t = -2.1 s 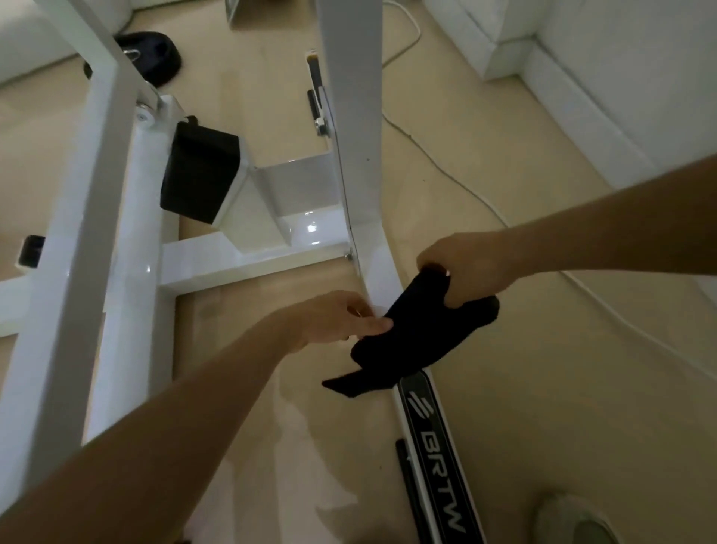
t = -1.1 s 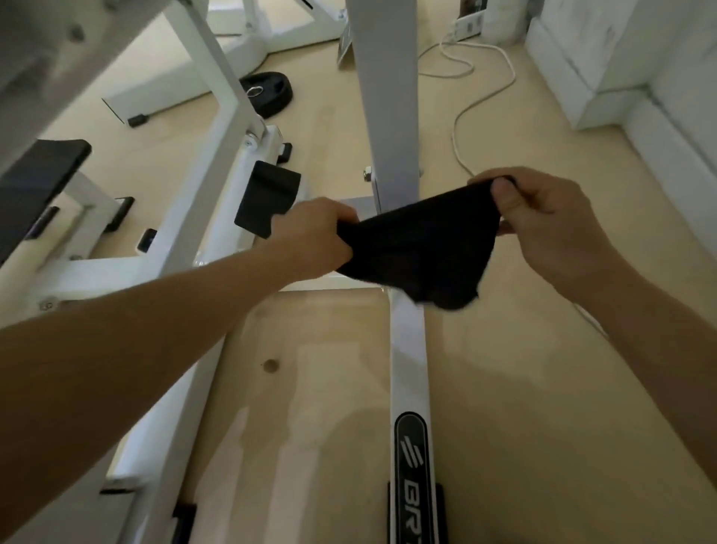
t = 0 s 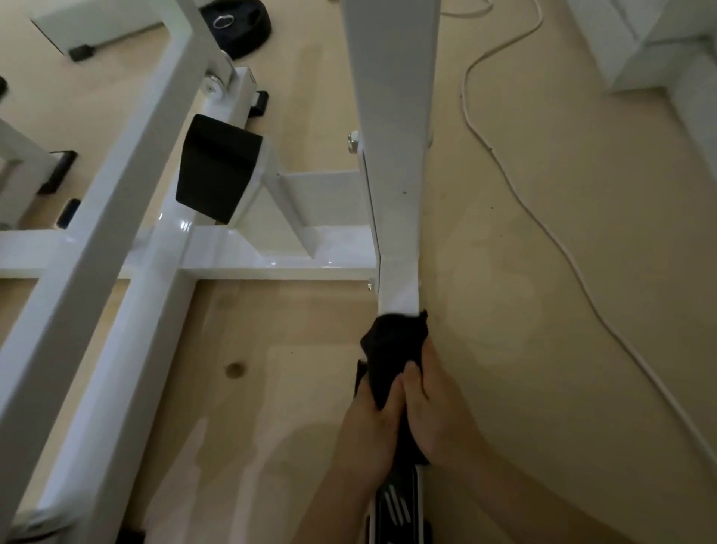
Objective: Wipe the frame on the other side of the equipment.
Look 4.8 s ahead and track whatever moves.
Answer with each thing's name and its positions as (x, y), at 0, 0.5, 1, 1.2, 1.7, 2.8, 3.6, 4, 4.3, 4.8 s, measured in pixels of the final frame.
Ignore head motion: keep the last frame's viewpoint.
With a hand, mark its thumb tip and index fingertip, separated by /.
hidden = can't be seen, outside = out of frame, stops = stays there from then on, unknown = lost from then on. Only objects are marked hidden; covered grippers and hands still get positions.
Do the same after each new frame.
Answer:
black cleaning cloth: (392, 345) (388, 295) (285, 256) (249, 131) (173, 137) (214, 201) (351, 196) (359, 190) (334, 171) (311, 153)
left hand: (402, 363)/(406, 362) (400, 305)/(387, 300) (265, 254)/(269, 243) (237, 146)/(238, 119) (291, 149)/(271, 152) (261, 221)/(276, 200) (334, 205)/(308, 179) (336, 192)/(329, 187) (319, 200)/(337, 146) (307, 212)/(314, 159)
right hand: (406, 350)/(413, 314) (408, 299)/(415, 306) (306, 256)/(294, 250) (262, 185)/(267, 152) (289, 209)/(286, 157) (270, 224)/(259, 197) (313, 249)/(290, 212) (311, 248)/(305, 204) (321, 238)/(324, 182) (316, 212)/(301, 202)

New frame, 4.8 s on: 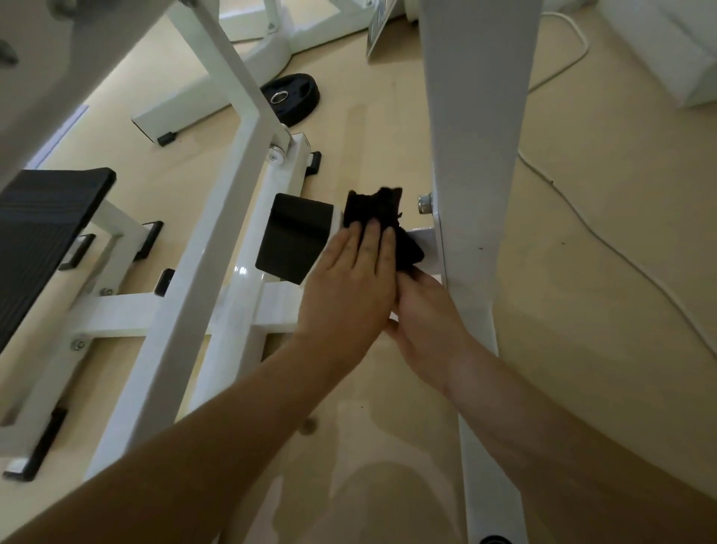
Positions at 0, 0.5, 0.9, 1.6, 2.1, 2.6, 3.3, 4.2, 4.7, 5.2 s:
black cleaning cloth: (379, 215) (405, 276) (387, 280) (433, 363) (448, 432) (486, 389) (545, 382) (497, 502) outside outside
left hand: (377, 271)/(381, 220) (414, 294)/(416, 280) (399, 317)/(394, 286) (415, 326)/(426, 310) (446, 426)/(453, 393) (476, 307)/(498, 293) (442, 388)/(427, 382) (484, 510)/(483, 471) outside/(484, 512) outside/(473, 517)
right hand: (387, 271)/(371, 261) (408, 304)/(388, 295) (395, 318)/(398, 287) (468, 338)/(442, 323) (490, 369)/(466, 356) (526, 354)/(517, 344) (625, 251)/(634, 271) (507, 514)/(513, 458) outside/(510, 488) outside/(514, 541)

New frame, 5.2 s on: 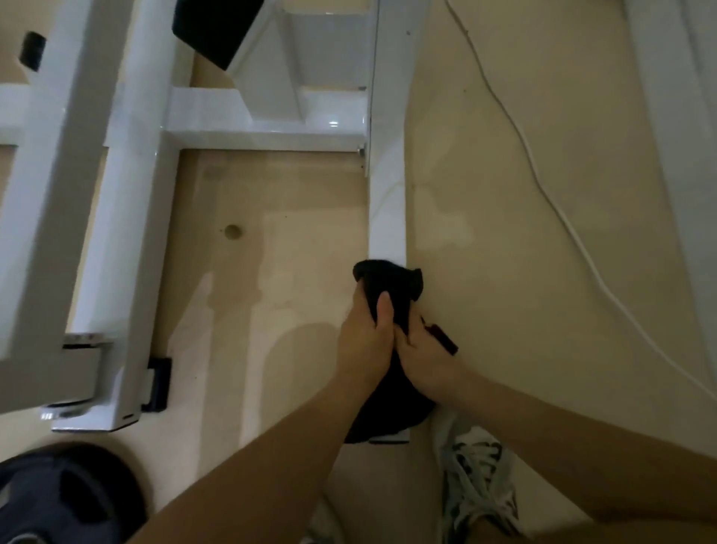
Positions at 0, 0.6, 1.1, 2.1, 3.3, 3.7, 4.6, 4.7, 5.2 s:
black cleaning cloth: (394, 297) (394, 368) (390, 171) (383, 125) outside outside outside outside outside
left hand: (384, 289)/(373, 272) (374, 378)/(371, 361) (375, 211)/(363, 186) (378, 134)/(384, 120) outside outside outside outside outside
right hand: (389, 310)/(398, 283) (397, 399)/(406, 349) (385, 181)/(410, 158) (380, 100)/(372, 111) outside outside outside unknown

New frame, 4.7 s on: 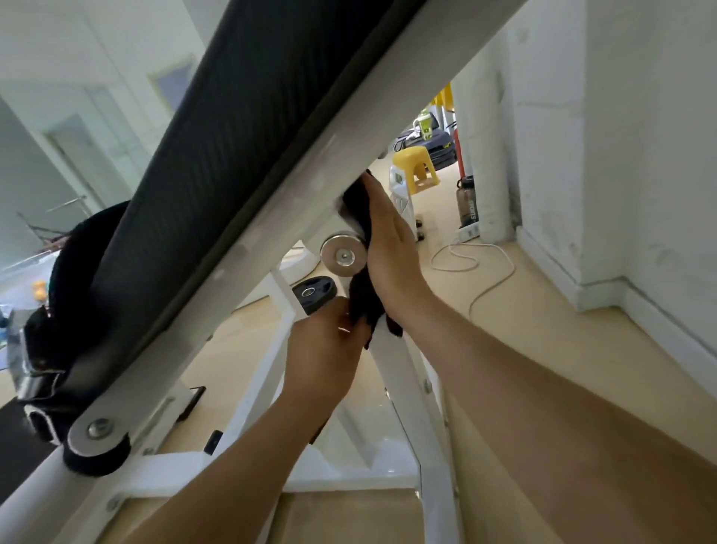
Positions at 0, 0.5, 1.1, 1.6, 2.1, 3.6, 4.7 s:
black cleaning cloth: (363, 286) (372, 288) (419, 438) (378, 372) (346, 316) (401, 406) (421, 457)
left hand: (363, 312)/(361, 320) (365, 329)/(369, 325) (382, 411)/(399, 413) (353, 333)/(361, 336) (350, 313)/(367, 316) (382, 357)/(401, 365) (431, 478)/(440, 446)
right hand: (376, 201)/(358, 186) (388, 257)/(372, 241) (439, 400)/(426, 415) (386, 353)/(397, 369) (368, 353)/(342, 342) (397, 438)/(397, 416) (438, 455)/(424, 442)

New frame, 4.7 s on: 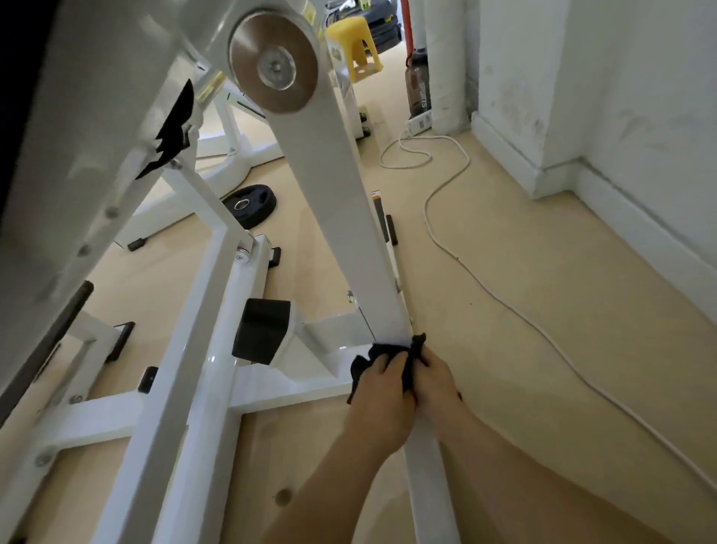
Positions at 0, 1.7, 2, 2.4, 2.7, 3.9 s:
black cleaning cloth: (392, 359) outside outside (548, 401) hidden hidden
left hand: (406, 377)/(413, 345) (449, 469)/(444, 443) (508, 452)/(495, 472) (516, 311)/(519, 373) unknown
right hand: (409, 353)/(393, 343) outside (468, 475)/(449, 485) (541, 288)/(548, 274) unknown

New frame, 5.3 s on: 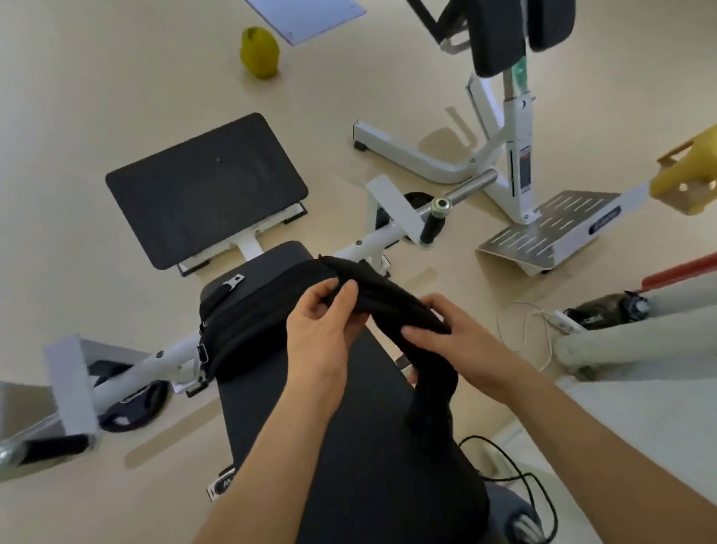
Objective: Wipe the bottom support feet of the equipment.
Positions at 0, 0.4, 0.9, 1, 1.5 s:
black cleaning cloth: (403, 323) (398, 341) (428, 302) (426, 283) (448, 332)
left hand: (356, 288)/(354, 282) (379, 321)/(383, 313) (393, 303)/(403, 309) (436, 315)/(426, 331) (444, 351)/(438, 340)
right hand: (403, 329)/(406, 318) (386, 316)/(388, 328) (430, 256)/(409, 261) (429, 245)/(400, 243) (452, 296)/(449, 289)

